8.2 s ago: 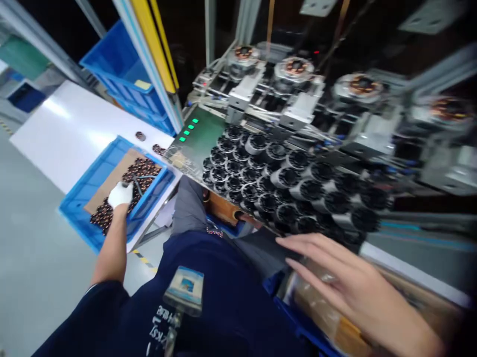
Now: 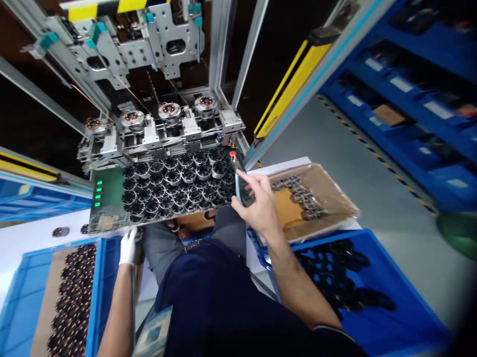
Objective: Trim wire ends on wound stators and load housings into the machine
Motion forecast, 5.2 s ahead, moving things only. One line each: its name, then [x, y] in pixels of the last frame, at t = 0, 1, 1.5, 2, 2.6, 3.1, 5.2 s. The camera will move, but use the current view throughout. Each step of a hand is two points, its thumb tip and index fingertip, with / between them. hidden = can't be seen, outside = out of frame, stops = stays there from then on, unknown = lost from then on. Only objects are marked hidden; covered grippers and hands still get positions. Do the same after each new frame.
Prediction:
blue-handled wire cutters: [238, 178] [199, 161] stops
copper-wound stator: [95, 125] [98, 126] [97, 128] [80, 112] [109, 207] stops
copper-wound stator: [132, 117] [132, 117] [129, 122] [121, 108] [117, 194] stops
copper-wound stator: [169, 110] [169, 110] [169, 110] [169, 110] [169, 110] [169, 110] [96, 221]
copper-wound stator: [204, 102] [204, 102] [204, 102] [204, 102] [204, 102] [204, 102] [99, 215]
left hand: [153, 231]/[149, 228] [106, 130]/[109, 123] [106, 135]/[100, 127] [98, 123]/[81, 116] [115, 211]/[110, 208] [146, 127]/[146, 116] [101, 225]/[96, 222]
right hand: [235, 196]/[236, 170] [143, 123]/[148, 118] [133, 128]/[138, 122] [116, 125]/[124, 121] [109, 195]/[109, 187] [209, 98]/[212, 90] [99, 239]/[99, 229]

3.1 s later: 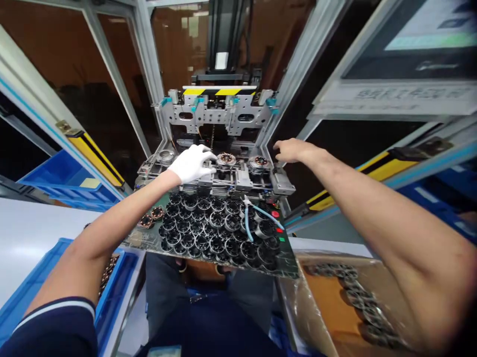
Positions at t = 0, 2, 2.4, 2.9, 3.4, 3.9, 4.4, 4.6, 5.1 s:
copper-wound stator: [226, 159] [130, 230] [133, 226] stops
copper-wound stator: [259, 162] [140, 227] [142, 228] [144, 229] stops
silver housing with black ends: hidden hidden [155, 236] [154, 227] [171, 165] [167, 159] [169, 164] [169, 164] [158, 221]
silver housing with black ends: hidden hidden [184, 245] [194, 228] [205, 170] [206, 167] [204, 169] [206, 168] [185, 220]
left hand: [212, 170]/[213, 160] [133, 237]/[129, 231] [166, 247]/[165, 233] [167, 232]/[160, 223] [178, 169]/[175, 157] [176, 167]/[167, 152] [179, 166]/[171, 153] [179, 171]/[171, 157] [177, 238]/[171, 200]
right hand: [269, 160]/[272, 154] [132, 253]/[135, 241] [182, 245]/[186, 237] [196, 236]/[195, 224] [201, 175]/[204, 164] [203, 175]/[202, 158] [198, 175]/[205, 162] [199, 175]/[206, 162] [189, 236]/[199, 206]

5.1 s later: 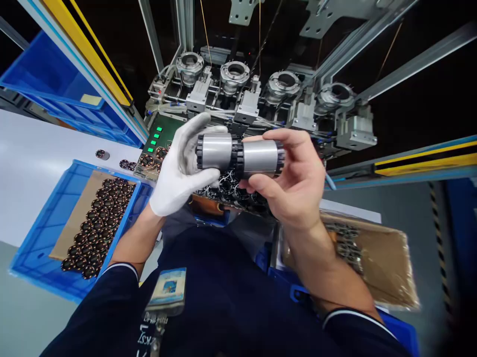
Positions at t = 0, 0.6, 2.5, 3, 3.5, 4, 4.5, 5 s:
silver housing with black ends: [216, 151] [236, 168] hidden [194, 61] [190, 57] stops
silver housing with black ends: [261, 158] [280, 170] hidden [232, 74] [236, 66] stops
silver housing with black ends: hidden hidden hidden hidden hidden [185, 158] [259, 71] [254, 82]
silver housing with black ends: hidden hidden hidden hidden hidden [220, 166] [339, 94] [325, 100]
left hand: [224, 184]/[215, 124] [245, 204]/[240, 143] unknown
right hand: [246, 184]/[264, 139] [265, 190]/[282, 153] unknown

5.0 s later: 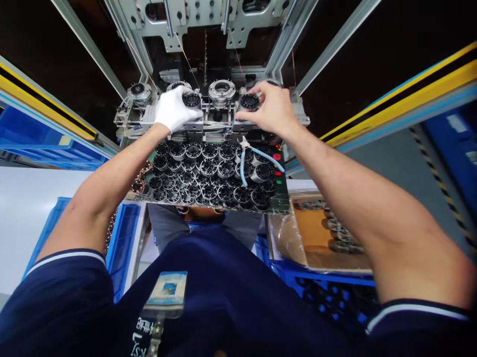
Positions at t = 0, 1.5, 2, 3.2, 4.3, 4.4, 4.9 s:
silver housing with black ends: [192, 100] [191, 116] [199, 163] [223, 76] [223, 90] stops
silver housing with black ends: [250, 102] [243, 116] [237, 158] [279, 75] [265, 92] stops
left hand: [202, 114]/[195, 94] [194, 129]/[189, 95] [198, 186]/[187, 140] [226, 86]/[225, 63] [221, 111]/[222, 76] [188, 85]/[186, 56] [153, 113]/[141, 88]
right hand: [235, 113]/[246, 95] [231, 134]/[242, 102] [217, 184]/[233, 133] [264, 89]/[274, 67] [258, 117]/[263, 79] [259, 118]/[262, 80] [258, 122]/[263, 81]

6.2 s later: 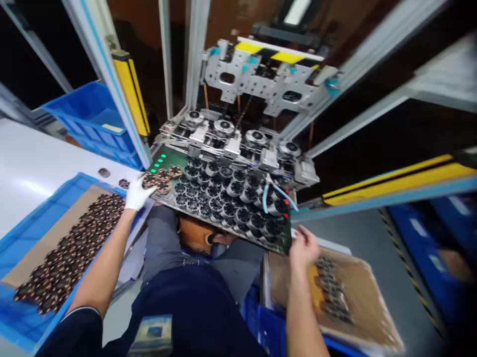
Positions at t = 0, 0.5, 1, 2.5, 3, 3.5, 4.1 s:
copper-wound stator: [149, 181] [150, 218] [187, 244] [200, 241] [203, 242] [198, 244] [199, 253]
left hand: [155, 187]/[148, 178] [158, 221]/[152, 218] [197, 255]/[199, 239] [202, 244]/[207, 242] [205, 253]/[208, 241] [208, 257]/[204, 249] [206, 266]/[209, 248]
right hand: [292, 218]/[299, 217] [284, 226]/[287, 227] [215, 250]/[206, 244] [204, 267]/[207, 285] [205, 261]/[207, 271] [199, 267]/[199, 275] [206, 264]/[203, 268]

